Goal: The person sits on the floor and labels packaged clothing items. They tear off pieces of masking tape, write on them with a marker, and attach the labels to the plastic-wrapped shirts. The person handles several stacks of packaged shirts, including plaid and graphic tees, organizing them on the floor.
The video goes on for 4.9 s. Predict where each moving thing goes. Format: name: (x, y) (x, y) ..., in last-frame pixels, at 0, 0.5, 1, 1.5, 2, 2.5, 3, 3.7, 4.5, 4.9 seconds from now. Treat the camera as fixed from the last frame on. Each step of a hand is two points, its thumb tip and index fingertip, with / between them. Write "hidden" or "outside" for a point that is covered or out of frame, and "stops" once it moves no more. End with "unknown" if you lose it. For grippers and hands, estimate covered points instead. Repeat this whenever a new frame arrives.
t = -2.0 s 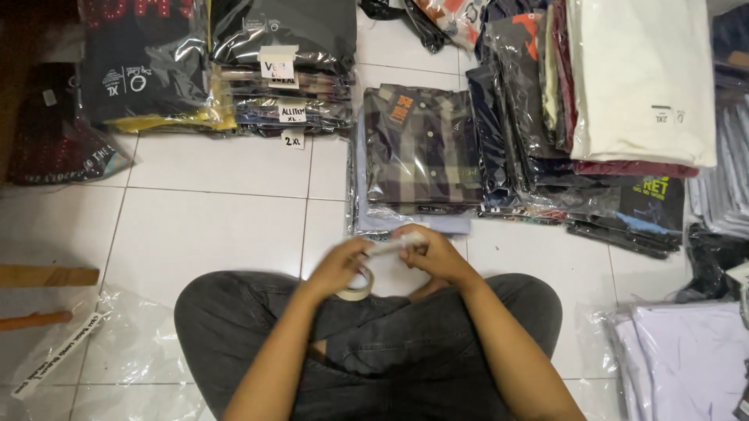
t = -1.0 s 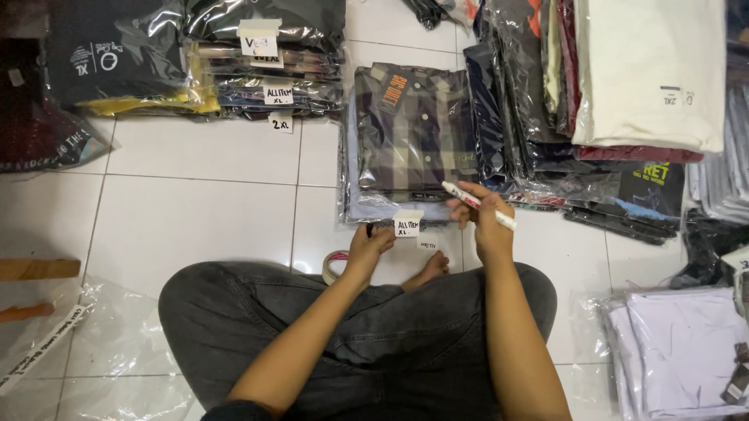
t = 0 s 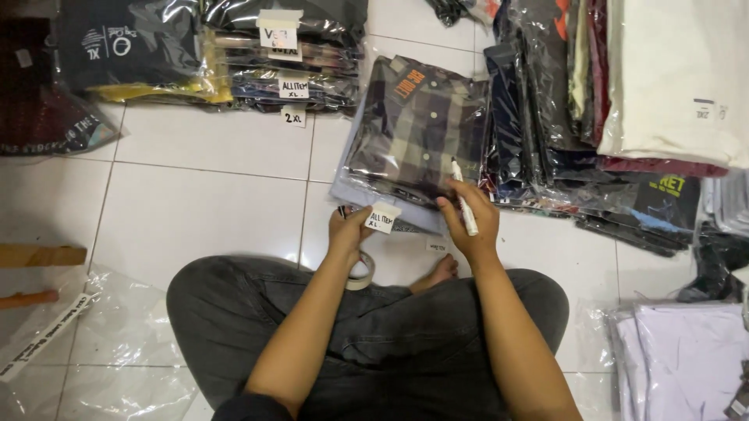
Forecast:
white marker pen: (463, 199) (436, 217) (434, 219) stops
black marker cap: (343, 213) (355, 215) (360, 216) stops
left hand: (372, 206)/(355, 209) (382, 217)/(371, 213) (390, 227)/(378, 217) (384, 217)/(376, 215) (386, 218)/(374, 217) stops
right hand: (439, 199)/(445, 184) (432, 205)/(413, 207) (402, 218)/(408, 213) (398, 217)/(403, 212) (396, 218)/(403, 213) (394, 220)/(401, 215) stops

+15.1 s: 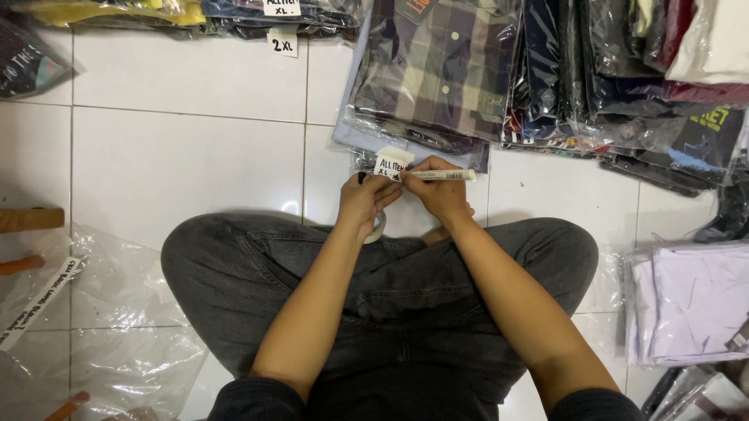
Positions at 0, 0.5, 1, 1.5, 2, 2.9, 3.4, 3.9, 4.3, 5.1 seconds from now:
white marker pen: (439, 174) (437, 175) (448, 172) (460, 170) (477, 165) (469, 171) (452, 163) (377, 124) (279, 133) (312, 128)
white paper label reading ALL ITEM XL: (391, 164) (391, 164) (392, 164) (392, 167) (392, 164) (392, 164) (392, 164) (392, 164) (392, 164) (422, 178)
black marker cap: (362, 178) (362, 178) (361, 177) (358, 179) (342, 176) (396, 181) (387, 171) hidden hidden (313, 162)
left hand: (393, 177)/(381, 176) (393, 178)/(380, 177) (393, 179)/(381, 175) (389, 176)/(370, 178) (334, 165)/(345, 177) (403, 188)/(398, 174) (393, 177)/(389, 166) (345, 159)/(330, 145) (286, 155)/(289, 162) (370, 160)/(361, 147)
right hand: (401, 178)/(410, 176) (398, 176)/(409, 176) (408, 171)/(415, 174) (423, 159)/(430, 165) (441, 146)/(442, 166) (418, 180)/(419, 177) (403, 178)/(401, 163) (455, 163)/(425, 129) (423, 186)/(429, 103) (430, 154)/(436, 107)

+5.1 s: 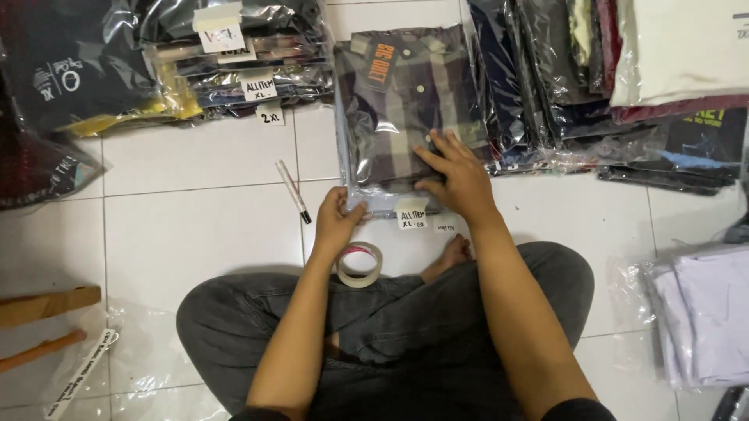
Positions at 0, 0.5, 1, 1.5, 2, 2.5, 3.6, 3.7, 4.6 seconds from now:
stack of packaged shirts with plaid shirt on top: (410, 117) (411, 116) (413, 119) (417, 122) (406, 126) (408, 130) (408, 131) (407, 133) (409, 141)
left hand: (364, 204)/(354, 194) (352, 200)/(356, 176) (373, 203)/(373, 215) (343, 198)/(331, 208) (355, 195)/(344, 201) (367, 216)/(353, 176) (359, 181)/(343, 164) (352, 179)/(338, 165) (353, 169)/(342, 177)
right hand: (417, 191)/(413, 150) (423, 174)/(411, 146) (432, 169)/(413, 143) (469, 167)/(489, 155) (465, 182)/(479, 171) (462, 174)/(480, 163) (461, 169)/(476, 168) (468, 168)/(478, 170) (463, 146)/(470, 165)

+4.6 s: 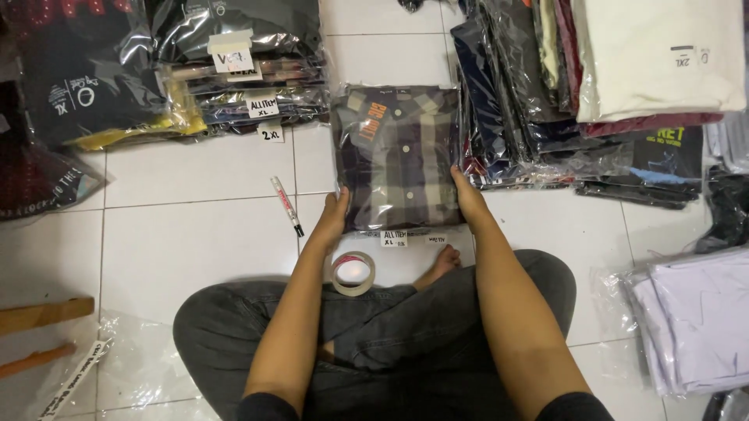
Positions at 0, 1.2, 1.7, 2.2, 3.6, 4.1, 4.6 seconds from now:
white marker pen: (287, 205) (281, 202) (278, 211) (294, 219) (313, 196) (321, 191) (339, 197)
roll of masking tape: (352, 272) (352, 272) (354, 277) (353, 273) (340, 241) stops
stack of packaged shirts with plaid shirt on top: (398, 159) (398, 158) (398, 158) (398, 158) (391, 134) (385, 75) (363, 15)
white paper label reading ALL ITEM XL: (394, 239) (394, 237) (394, 237) (394, 237) (399, 216) (394, 156) (372, 95)
left hand: (346, 186)/(336, 195) (293, 215)/(269, 213) (293, 235)/(292, 232) (309, 234)/(313, 237) (329, 214)/(329, 223) (338, 213)/(330, 225) (335, 242)/(333, 232)
right hand: (447, 163)/(455, 181) (461, 228)/(428, 238) (370, 275)/(379, 275) (372, 267)/(373, 262) (415, 182)/(408, 191) (408, 126)/(400, 140) (384, 71)/(369, 82)

